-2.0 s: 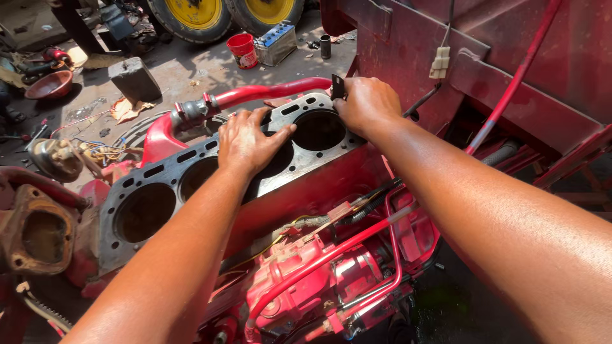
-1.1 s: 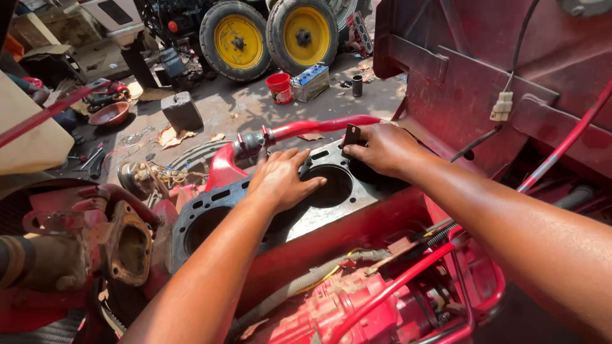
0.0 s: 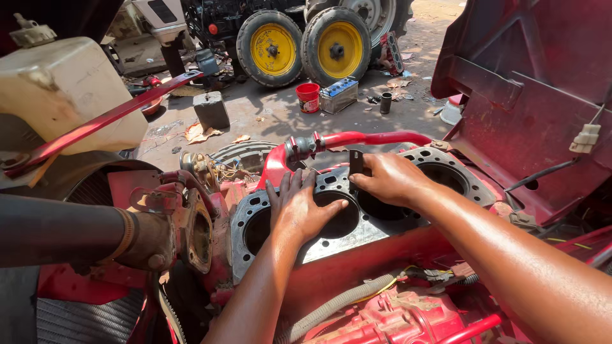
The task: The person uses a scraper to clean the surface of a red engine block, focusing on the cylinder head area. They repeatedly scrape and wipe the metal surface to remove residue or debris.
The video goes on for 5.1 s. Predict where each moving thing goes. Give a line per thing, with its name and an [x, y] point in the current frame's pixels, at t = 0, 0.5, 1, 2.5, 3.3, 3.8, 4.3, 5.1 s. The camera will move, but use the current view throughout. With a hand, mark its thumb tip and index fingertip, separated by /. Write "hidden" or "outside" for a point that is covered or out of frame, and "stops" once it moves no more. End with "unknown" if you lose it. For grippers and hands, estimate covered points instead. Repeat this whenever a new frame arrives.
flat dark metal scraper blade: [356, 165] [348, 160] [320, 160] [342, 162] [344, 150] [339, 150] [334, 157] [361, 148]
left hand: [345, 203]/[310, 168] [340, 197]/[314, 170] [332, 191]/[314, 173] stops
right hand: [354, 180]/[360, 172] [345, 174]/[349, 170] [324, 173]/[326, 163] [339, 176]/[346, 163] [338, 166]/[339, 158] [329, 163]/[338, 155] [334, 170]/[338, 159] [355, 164]/[364, 159]

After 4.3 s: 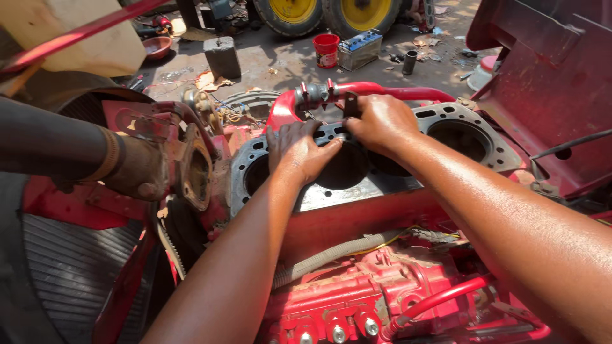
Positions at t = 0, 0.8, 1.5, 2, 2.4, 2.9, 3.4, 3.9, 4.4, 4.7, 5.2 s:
flat dark metal scraper blade: [350, 107] [381, 100] [389, 102] [371, 107] [377, 104] [395, 102] [384, 106] [366, 106] [358, 110] stops
left hand: [341, 142]/[317, 121] [340, 144]/[317, 123] [342, 139]/[318, 123] [344, 129]/[317, 125] [342, 131]/[316, 127] [343, 131]/[319, 124] [342, 133]/[320, 124] [327, 129]/[318, 126] stops
right hand: [349, 122]/[355, 110] [372, 117]/[382, 113] [376, 118]/[388, 115] [374, 120]/[376, 110] [372, 116]/[374, 107] [381, 116]/[385, 111] [372, 123]/[375, 119] [353, 120]/[362, 115] [351, 122]/[354, 118] [352, 122]/[356, 117] [354, 122]/[361, 116]

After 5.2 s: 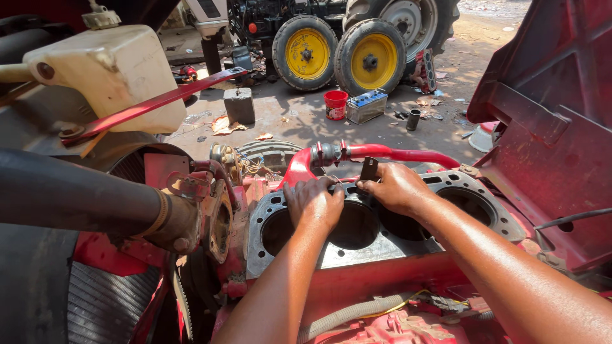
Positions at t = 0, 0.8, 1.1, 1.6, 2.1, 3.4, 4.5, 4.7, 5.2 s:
flat dark metal scraper blade: [368, 171] [371, 165] [370, 167] [369, 166] [365, 165] [351, 172] stops
left hand: [340, 187]/[331, 183] [342, 188]/[332, 184] [341, 188]/[331, 182] [343, 187]/[332, 183] [340, 187]/[332, 183] [328, 180]/[329, 175] stops
right hand: [363, 183]/[369, 178] [365, 182]/[370, 178] [361, 183]/[366, 179] [363, 181]/[367, 174] [359, 177]/[367, 171] [349, 186]/[353, 178] stops

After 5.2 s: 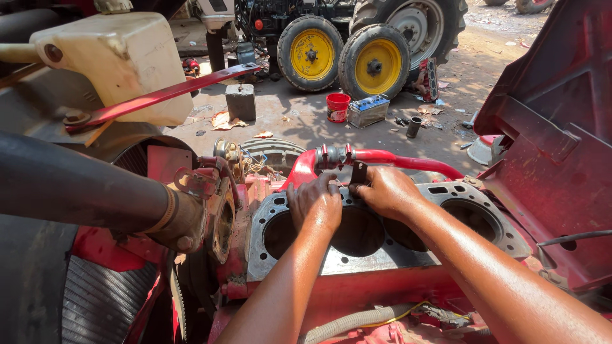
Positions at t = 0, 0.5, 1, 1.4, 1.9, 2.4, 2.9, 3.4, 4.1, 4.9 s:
flat dark metal scraper blade: [359, 175] [358, 173] [355, 174] [357, 174] [356, 175] [352, 176] [351, 173] [360, 173] [363, 179] [408, 177]
right hand: [351, 190]/[354, 182] [350, 189]/[356, 183] [350, 188]/[355, 181] [350, 189]/[355, 182] [350, 189]/[354, 181] [350, 189]/[350, 181] [347, 187]/[354, 181] [352, 190]/[357, 183] [356, 192]/[353, 186] [388, 191]/[395, 187]

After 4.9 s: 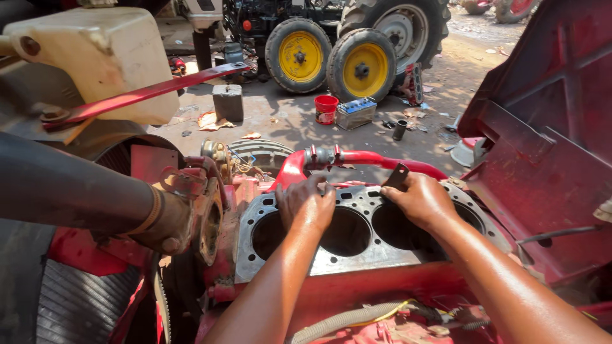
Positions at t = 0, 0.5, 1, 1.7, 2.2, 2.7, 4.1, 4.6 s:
flat dark metal scraper blade: [396, 178] [370, 186] [401, 177] [393, 179] [380, 183] [356, 186] [317, 181] [319, 172]
left hand: [327, 183]/[324, 178] [330, 185]/[324, 184] [340, 186]/[330, 184] [340, 185]/[330, 186] [350, 182]/[339, 177] [350, 187]/[352, 177] [314, 196]/[308, 191] [318, 185]/[312, 177]
right hand: [376, 191]/[383, 188] [361, 205]/[369, 198] [385, 186]/[393, 199] [382, 191]/[395, 198] [370, 196]/[378, 197] [354, 198]/[358, 184] [345, 222]/[353, 184] [345, 224]/[354, 181]

